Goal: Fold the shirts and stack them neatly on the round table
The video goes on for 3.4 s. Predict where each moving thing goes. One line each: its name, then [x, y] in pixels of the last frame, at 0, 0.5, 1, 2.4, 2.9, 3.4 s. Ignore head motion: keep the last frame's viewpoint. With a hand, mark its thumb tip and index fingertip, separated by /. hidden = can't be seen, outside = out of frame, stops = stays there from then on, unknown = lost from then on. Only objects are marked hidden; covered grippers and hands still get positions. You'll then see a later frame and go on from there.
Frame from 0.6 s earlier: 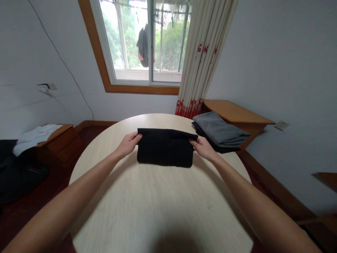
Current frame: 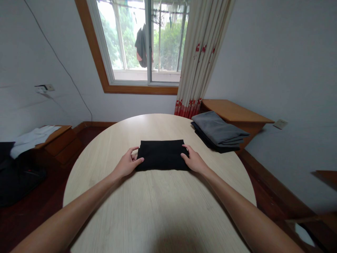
black shirt: [163, 155] [162, 156] [160, 158] [201, 158] [217, 124] [221, 124]
left hand: [144, 158]/[139, 147] [163, 155]/[162, 148] [147, 151]/[143, 145] [189, 171]/[189, 162] [219, 128]/[214, 130] [155, 152]/[154, 147]
right hand: [182, 154]/[182, 146] [161, 154]/[161, 145] [167, 158]/[173, 148] [212, 135]/[211, 132] [209, 111]/[214, 104] [163, 158]/[166, 148]

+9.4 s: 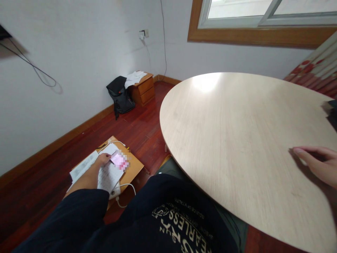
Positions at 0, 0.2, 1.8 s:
left hand: [111, 158]/[110, 159] [111, 157]/[110, 158] [123, 165]/[121, 149]

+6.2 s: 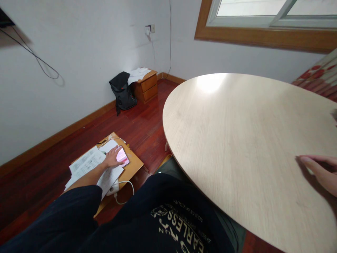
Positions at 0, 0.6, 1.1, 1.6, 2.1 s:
left hand: [123, 162]/[121, 147] [123, 162]/[121, 147] [121, 158]/[114, 145] [122, 159]/[117, 145] [123, 161]/[119, 146]

